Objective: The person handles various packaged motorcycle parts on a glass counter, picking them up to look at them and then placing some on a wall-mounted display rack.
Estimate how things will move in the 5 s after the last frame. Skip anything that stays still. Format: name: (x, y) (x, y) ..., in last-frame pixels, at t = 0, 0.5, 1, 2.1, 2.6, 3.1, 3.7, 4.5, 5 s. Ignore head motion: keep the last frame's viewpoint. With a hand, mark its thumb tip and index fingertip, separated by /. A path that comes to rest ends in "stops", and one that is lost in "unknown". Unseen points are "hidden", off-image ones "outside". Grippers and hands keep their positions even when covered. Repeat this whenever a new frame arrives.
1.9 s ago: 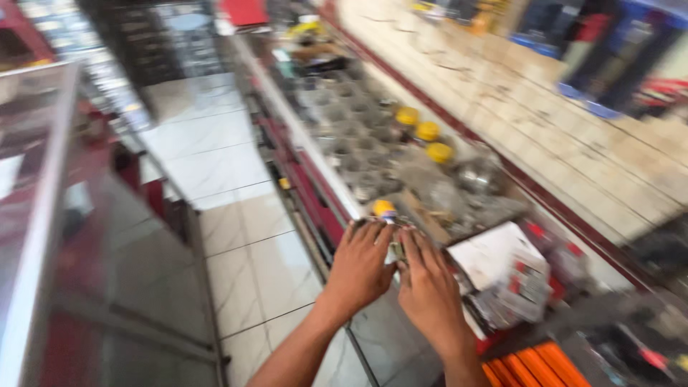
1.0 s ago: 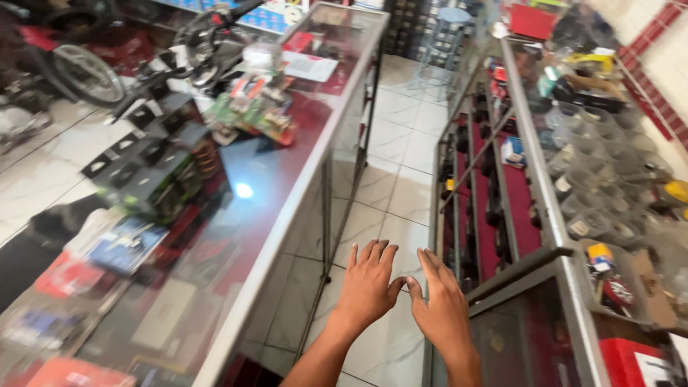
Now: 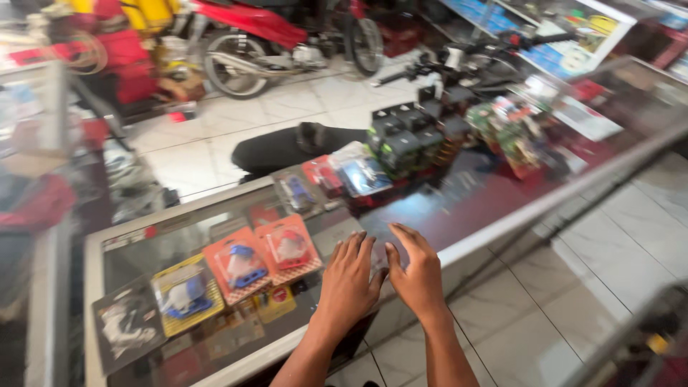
black blister pack with blue part: (297, 191) (297, 191) (281, 195) (287, 147) (356, 189) (417, 252) (546, 369) outside outside
left hand: (383, 270)/(370, 236) (306, 203)/(299, 185) (274, 178)/(271, 185) (284, 148)/(268, 138) (351, 193)/(336, 175) (410, 223)/(405, 212) (585, 339)/(583, 334) outside outside
right hand: (389, 243)/(392, 223) (296, 205)/(296, 193) (281, 199)/(285, 174) (310, 160)/(317, 139) (363, 201)/(375, 172) (420, 263)/(440, 237) (590, 353)/(586, 350) outside outside

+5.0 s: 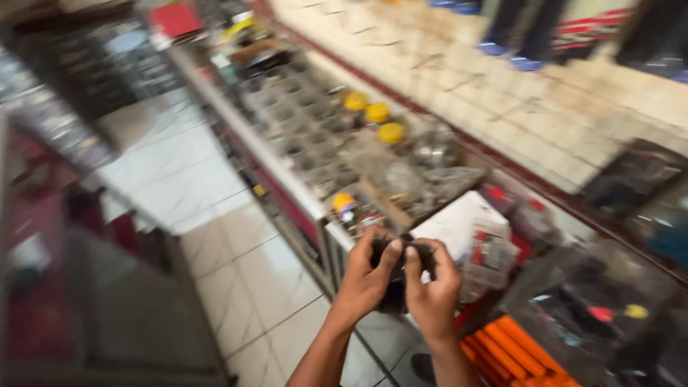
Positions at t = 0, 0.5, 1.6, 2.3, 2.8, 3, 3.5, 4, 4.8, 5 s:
black blister pack with blue part: (396, 275) (426, 269) outside outside outside outside outside (659, 221) (594, 173) (594, 173)
left hand: (398, 245)/(398, 246) (451, 252)/(440, 248) outside outside outside outside outside (643, 205)/(682, 170) (366, 220)/(367, 197) (316, 242)/(314, 223)
right hand: (412, 249)/(412, 246) (452, 264)/(456, 262) outside outside outside outside outside (675, 264)/outside (370, 267)/(375, 225) (324, 268)/(324, 227)

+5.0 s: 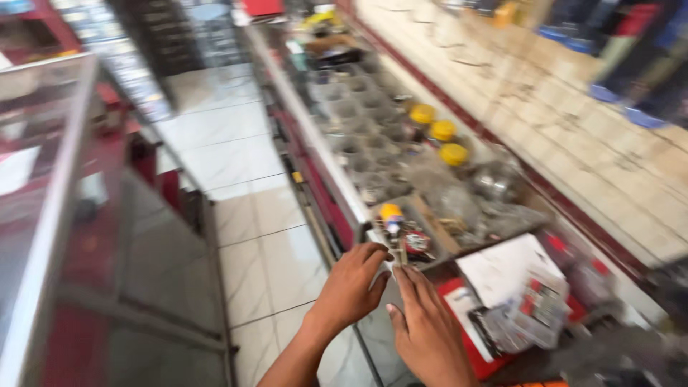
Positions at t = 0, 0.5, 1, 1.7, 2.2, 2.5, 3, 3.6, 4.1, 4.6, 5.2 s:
left hand: (386, 276)/(389, 256) (251, 316)/(246, 297) outside outside outside outside outside outside outside outside outside
right hand: (390, 306)/(399, 264) (266, 319)/(262, 280) outside outside outside outside outside outside outside outside outside

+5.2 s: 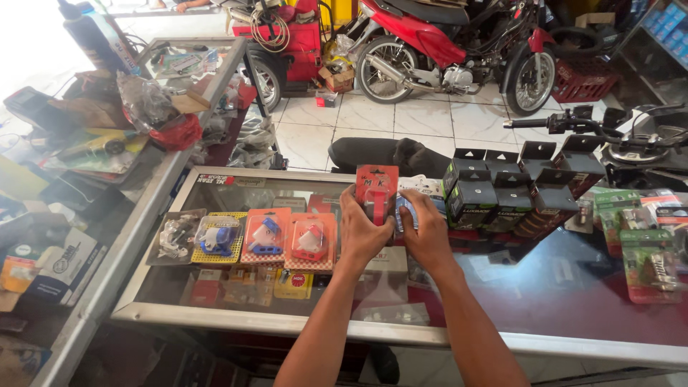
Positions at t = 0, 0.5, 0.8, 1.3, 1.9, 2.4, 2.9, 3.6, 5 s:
red and black blister pack with red part: (376, 195) (381, 211) (388, 226) (405, 245) (410, 315) outside outside outside hidden
left hand: (392, 216)/(354, 184) (398, 236)/(360, 190) (405, 256)/(372, 202) (380, 278)/(390, 271) (388, 346)/(397, 345) outside outside outside unknown
right hand: (403, 208)/(403, 191) (393, 192)/(392, 179) (408, 205)/(406, 199) (439, 218)/(440, 212) (450, 298)/(450, 293) outside outside outside unknown

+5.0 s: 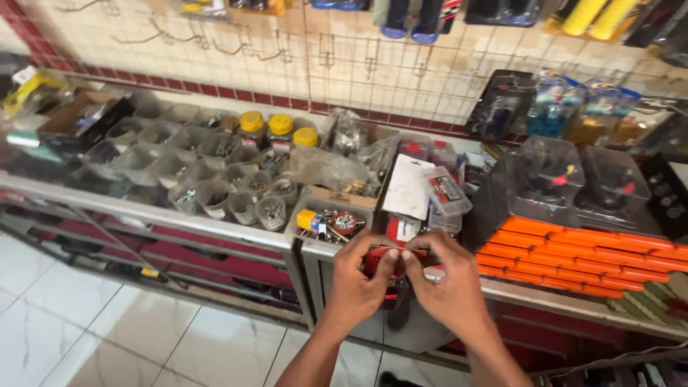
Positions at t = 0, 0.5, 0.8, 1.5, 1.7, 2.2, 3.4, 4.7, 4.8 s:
red and black blister pack with red part: (388, 271) (452, 218) (494, 155) (468, 146) (465, 138) (466, 111) (463, 93) (475, 55) (475, 55)
left hand: (394, 253)/(391, 250) (449, 197)/(448, 188) (494, 123)/(496, 117) (470, 114)/(470, 110) (467, 108)/(466, 104) (459, 93)/(462, 85) (453, 72)/(450, 63) (445, 124)/(457, 92) (439, 133)/(448, 104)
right hand: (406, 255)/(411, 248) (476, 203)/(475, 191) (525, 127)/(521, 121) (491, 122)/(489, 118) (488, 115)/(486, 111) (486, 101)/(483, 88) (470, 136)/(472, 85) (470, 158)/(467, 110) (465, 167)/(458, 117)

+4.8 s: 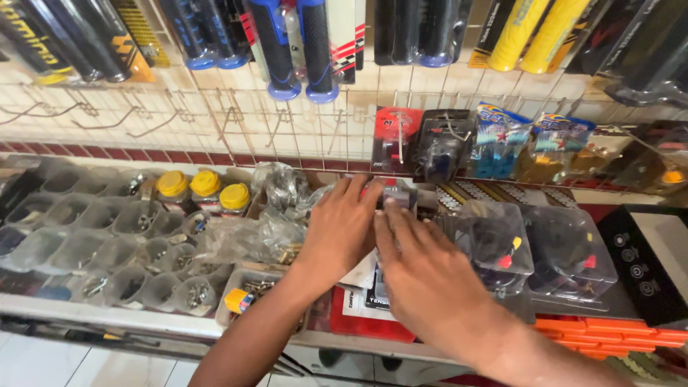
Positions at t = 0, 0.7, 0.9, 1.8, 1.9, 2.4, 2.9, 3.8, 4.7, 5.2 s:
left hand: (373, 217)/(378, 184) (324, 304)/(312, 274) (315, 349)/(297, 316) outside outside unknown
right hand: (403, 272)/(386, 210) (340, 324)/(319, 276) (326, 352)/(302, 308) outside outside unknown

